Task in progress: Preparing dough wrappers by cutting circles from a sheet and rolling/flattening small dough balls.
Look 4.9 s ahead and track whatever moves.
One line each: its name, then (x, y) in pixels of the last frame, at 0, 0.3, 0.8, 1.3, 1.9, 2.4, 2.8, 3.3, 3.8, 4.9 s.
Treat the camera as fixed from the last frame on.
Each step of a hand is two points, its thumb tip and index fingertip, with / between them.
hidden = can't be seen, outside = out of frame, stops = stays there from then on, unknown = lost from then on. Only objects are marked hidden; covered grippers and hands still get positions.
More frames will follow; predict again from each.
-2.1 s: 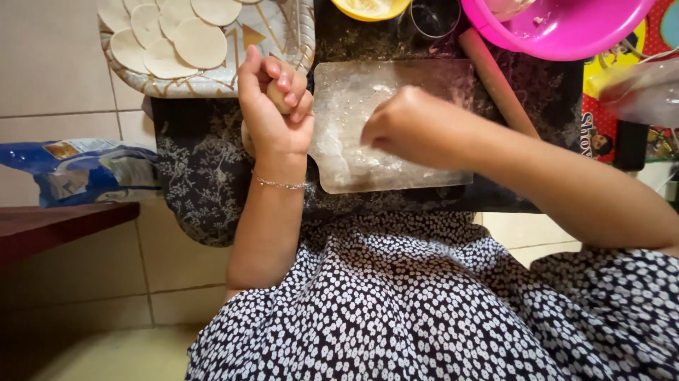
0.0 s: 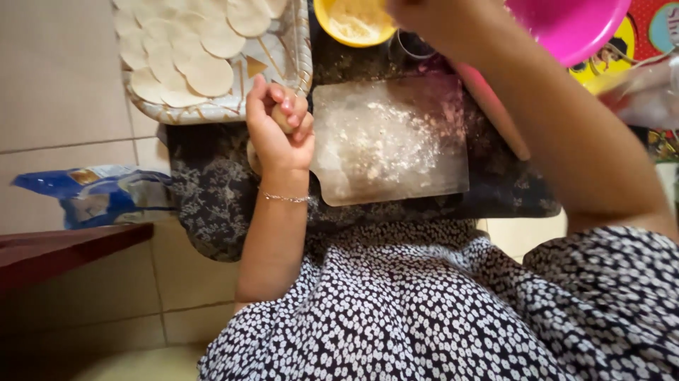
wooden rolling pin: (492, 107) (492, 107) (499, 104) (492, 109) (384, 137) (369, 148) (380, 165) (441, 133) (444, 114) (387, 174)
dough ball: (282, 117) (283, 117) (284, 117) (282, 118) (284, 117) (270, 117) (269, 115) (273, 116) (277, 112) (242, 150)
left hand: (257, 76)/(279, 96) (261, 74)/(280, 99) (262, 74)/(278, 98) (260, 75)/(277, 96) (260, 73)/(281, 96) (244, 81)/(266, 101) (239, 80)/(264, 101) (243, 82)/(268, 102) (253, 89)/(272, 94) (200, 112)/(234, 131)
right hand: (421, 11)/(412, 20) (488, 85)/(484, 87) (489, 110)/(498, 77) (467, 117)/(490, 104) (357, 148)/(349, 116) (361, 155)/(359, 140) (372, 170)/(371, 154) (432, 144)/(439, 127) (438, 124)/(446, 101) (382, 177)/(376, 165)

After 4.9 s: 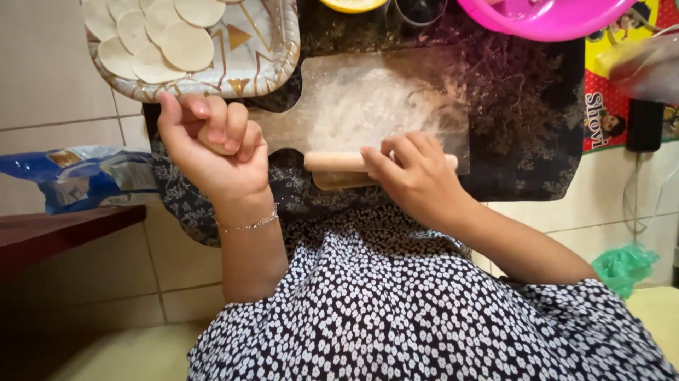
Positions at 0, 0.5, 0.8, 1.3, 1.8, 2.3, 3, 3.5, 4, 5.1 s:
wooden rolling pin: (380, 162) (402, 173) (463, 125) (412, 101) (510, 97) (518, 98) (508, 105) stops
dough ball: (216, 139) (227, 140) (223, 141) (234, 124) (263, 127) (325, 96) (359, 90) (456, 87) (474, 94) (482, 95)
left hand: (165, 97)/(206, 117) (181, 97)/(219, 120) (176, 100)/(215, 115) (206, 94)/(207, 73) (223, 89)/(251, 84) (317, 96)/(318, 72) (360, 106)/(345, 71) (304, 92)/(320, 76) (301, 95)/(320, 91) (292, 94)/(315, 93)
right hand: (376, 164)/(369, 151) (396, 161)/(405, 195) (455, 134)/(465, 112) (394, 116)/(387, 99) (498, 101)/(516, 79) (504, 109)/(521, 73) (457, 83)/(462, 59) (460, 57)/(445, 81) (516, 26)/(487, 94) (524, 43)/(488, 98)

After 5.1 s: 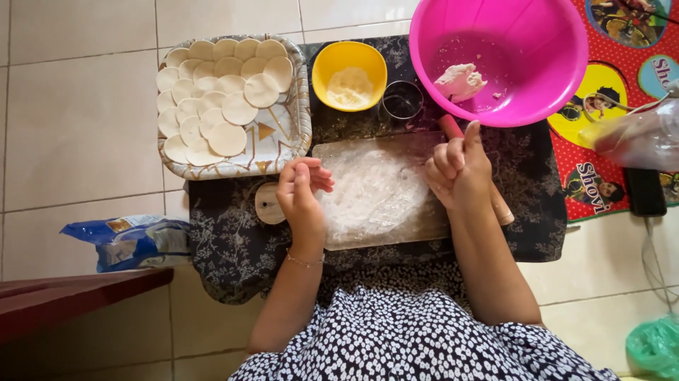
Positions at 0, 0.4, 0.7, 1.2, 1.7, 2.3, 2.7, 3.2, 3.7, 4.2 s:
dough ball: (453, 162) (446, 149) (456, 162) (422, 157) (455, 164) (425, 148) (425, 156) (394, 168) (388, 181) (387, 176)
left hand: (299, 165)/(317, 163) (300, 165)/(318, 164) (300, 165)/(318, 164) (300, 164)/(318, 163) (299, 164)/(317, 163) (300, 165)/(318, 163) (300, 164)/(316, 163) (394, 178)/(382, 150) (400, 197)/(397, 159) (394, 189)/(396, 162)
right hand: (479, 123)/(458, 164) (452, 135)/(428, 131) (493, 125)/(457, 162) (431, 144)/(413, 133) (498, 123)/(467, 165) (427, 149)/(413, 134) (424, 152)/(414, 143) (390, 175)/(390, 158) (396, 180)/(394, 166) (397, 178)/(392, 158)

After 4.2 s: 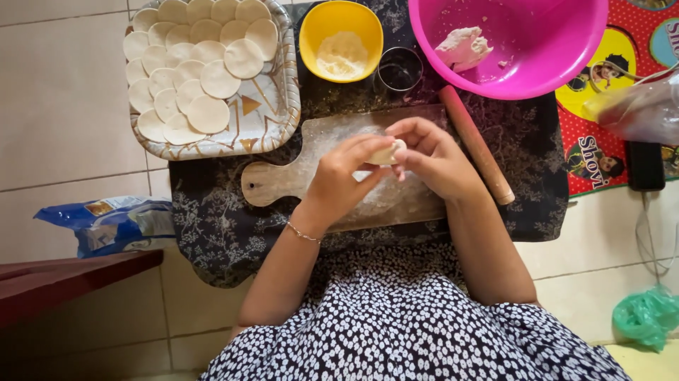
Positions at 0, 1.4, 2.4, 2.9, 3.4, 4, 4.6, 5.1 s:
dough ball: (384, 153) (352, 147) (347, 121) (376, 147) (411, 144) (399, 139) (419, 141) hidden
small dough scrap: hidden (447, 119) (433, 111) stops
left hand: (391, 167)/(395, 139) (367, 152)/(361, 134) (353, 136)/(336, 104) (392, 159)/(377, 124) (355, 166)/(341, 128) (328, 166)/(330, 133) stops
right hand: (395, 155)/(390, 133) (441, 126)/(446, 108) (431, 117)/(441, 94) (376, 136)/(372, 125) (422, 100)/(399, 121) (385, 151)/(372, 136) (408, 136)/(398, 129) (477, 126)/(439, 167)

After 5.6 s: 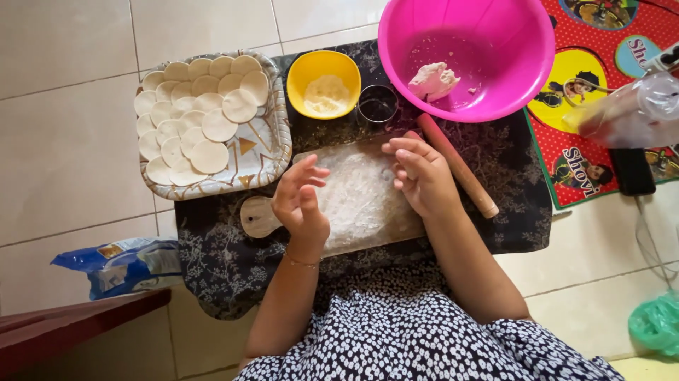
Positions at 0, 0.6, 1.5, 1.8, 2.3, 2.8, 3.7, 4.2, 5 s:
dough ball: hidden (410, 173) (398, 165) (395, 162) (400, 163) (404, 163) (409, 160) (411, 164) (294, 190)
left hand: (310, 191)/(315, 158) (307, 188)/(317, 159) (302, 183)/(315, 160) (303, 183)/(315, 160) (301, 183)/(314, 160) (300, 183)/(314, 161) (300, 184)/(313, 162) (302, 179)/(316, 161) (261, 162)/(290, 183)
right hand: (400, 153)/(393, 143) (407, 151)/(403, 176) (443, 130)/(429, 174) (413, 148)/(386, 149) (433, 131)/(428, 178) (412, 146)/(388, 152) (411, 145)/(391, 150) (420, 141)/(411, 163) (419, 162)/(408, 155)

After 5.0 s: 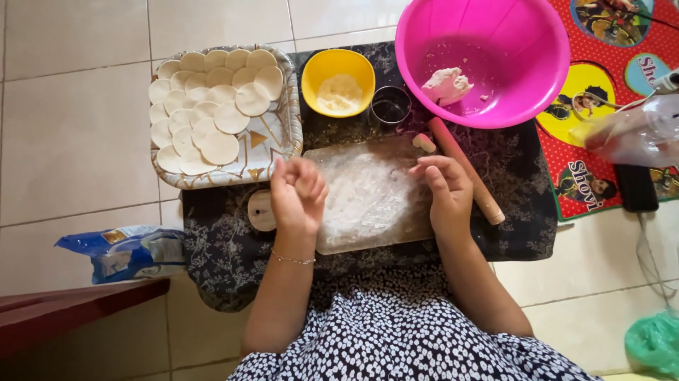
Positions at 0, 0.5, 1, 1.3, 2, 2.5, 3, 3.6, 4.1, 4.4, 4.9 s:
dough ball: (304, 186) (309, 180) (314, 173) (310, 187) (327, 167) (336, 176) (347, 151) (363, 155) stops
left hand: (273, 156)/(301, 179) (303, 155)/(320, 153) (302, 161)/(310, 146) (289, 157)/(314, 157) (334, 171)/(329, 143) (329, 165)/(339, 156) (353, 151)/(343, 127) (368, 157)/(356, 133) (364, 154)/(356, 136) (364, 159)/(349, 137) (376, 170)/(355, 143)
right hand: (432, 165)/(421, 158) (445, 162)/(422, 159) (447, 161)/(422, 159) (452, 161)/(421, 161) (450, 161)/(421, 160) (447, 161)/(421, 160) (374, 140)/(375, 141) (366, 152)/(366, 147) (372, 140)/(372, 148) (365, 149)/(368, 151) (362, 156)/(370, 162)

